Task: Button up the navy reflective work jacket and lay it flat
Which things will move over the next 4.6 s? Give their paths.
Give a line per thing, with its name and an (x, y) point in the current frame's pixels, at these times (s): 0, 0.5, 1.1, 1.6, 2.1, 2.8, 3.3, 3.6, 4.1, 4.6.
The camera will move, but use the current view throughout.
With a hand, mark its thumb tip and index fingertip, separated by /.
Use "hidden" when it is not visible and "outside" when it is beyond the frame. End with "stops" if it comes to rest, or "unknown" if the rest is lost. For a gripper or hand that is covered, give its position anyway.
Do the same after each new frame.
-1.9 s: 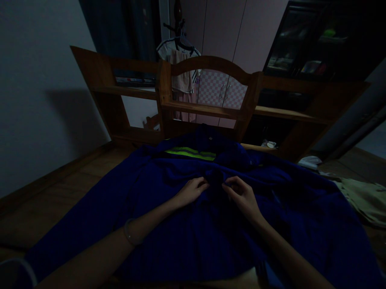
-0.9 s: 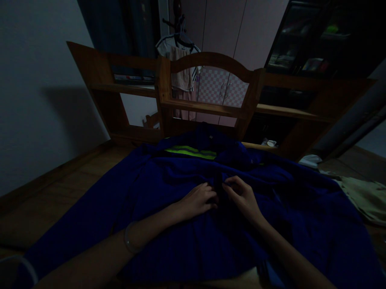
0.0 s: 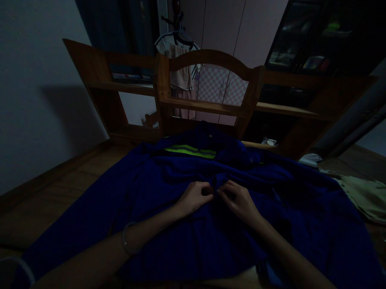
left hand: (213, 196)/(216, 195) (212, 194)/(214, 192) (213, 190)/(217, 187) (211, 189)/(216, 187) (213, 190)/(216, 188) (213, 188)/(217, 187) (213, 190)/(216, 188) (216, 188)/(215, 191) (216, 190)/(215, 191) (215, 191)/(214, 191)

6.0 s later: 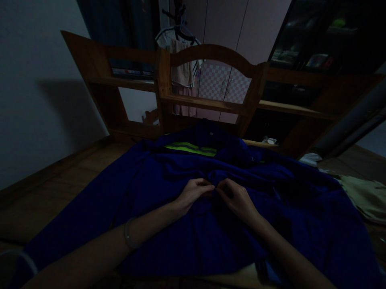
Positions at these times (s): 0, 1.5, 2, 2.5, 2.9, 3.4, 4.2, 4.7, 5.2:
left hand: (215, 186)/(214, 186) (215, 192)/(215, 192) (215, 190)/(217, 188) (216, 187)/(216, 186) (216, 189)/(215, 187) (216, 190)/(213, 189) (221, 195)/(218, 189) (217, 193)/(217, 192) (217, 193)/(216, 194)

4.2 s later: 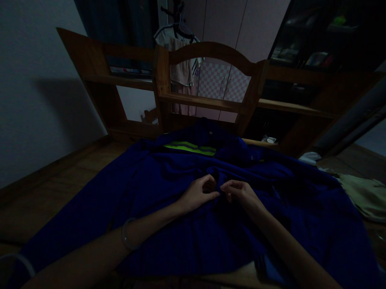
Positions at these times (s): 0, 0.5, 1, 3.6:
navy reflective work jacket: (207, 201) (208, 202) (208, 202) (197, 206)
left hand: (220, 194)/(217, 188) (217, 192)/(216, 191) (216, 192)/(215, 193) (181, 226)/(189, 211)
right hand: (223, 186)/(223, 191) (222, 188)/(222, 192) (221, 189)/(221, 191) outside

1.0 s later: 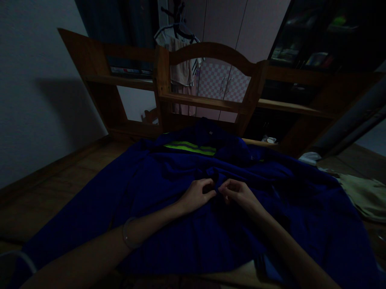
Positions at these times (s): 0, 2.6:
navy reflective work jacket: (207, 201) (197, 205)
left hand: (216, 192)/(215, 192) (181, 225)/(189, 210)
right hand: (220, 188)/(221, 191) outside

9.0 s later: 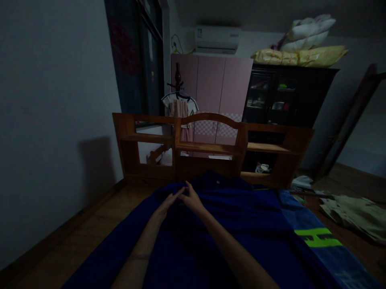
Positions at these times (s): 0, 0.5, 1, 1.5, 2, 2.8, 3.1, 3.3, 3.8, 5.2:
navy reflective work jacket: (202, 231) (207, 225) (215, 225) (216, 227) stops
right hand: (180, 195)/(185, 181) (243, 208)/(238, 202) (253, 204)/(259, 193) (255, 201)/(262, 188) (239, 214)/(235, 201) (240, 214)/(236, 200) (240, 211)/(237, 200) (240, 213)/(236, 202) stops

